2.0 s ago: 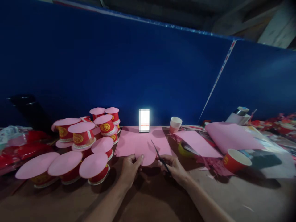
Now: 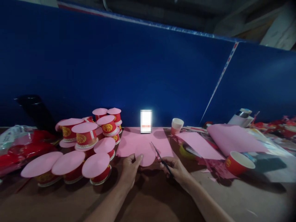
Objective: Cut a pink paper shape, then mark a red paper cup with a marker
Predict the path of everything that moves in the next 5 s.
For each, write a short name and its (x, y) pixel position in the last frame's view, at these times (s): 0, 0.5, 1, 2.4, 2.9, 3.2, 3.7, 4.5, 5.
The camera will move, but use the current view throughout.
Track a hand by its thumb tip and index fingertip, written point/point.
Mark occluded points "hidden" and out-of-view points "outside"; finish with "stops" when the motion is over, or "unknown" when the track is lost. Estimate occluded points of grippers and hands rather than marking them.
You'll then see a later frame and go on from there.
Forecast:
black-handled scissors: (161, 160) (161, 160) (161, 160) (167, 154) stops
left hand: (142, 155)/(143, 159) (142, 154)/(142, 158) (142, 154)/(143, 157) (146, 158)/(145, 154) (147, 159)/(145, 156) stops
right hand: (160, 165)/(157, 162) (160, 166)/(158, 163) (160, 164)/(158, 162) (164, 156)/(167, 159) stops

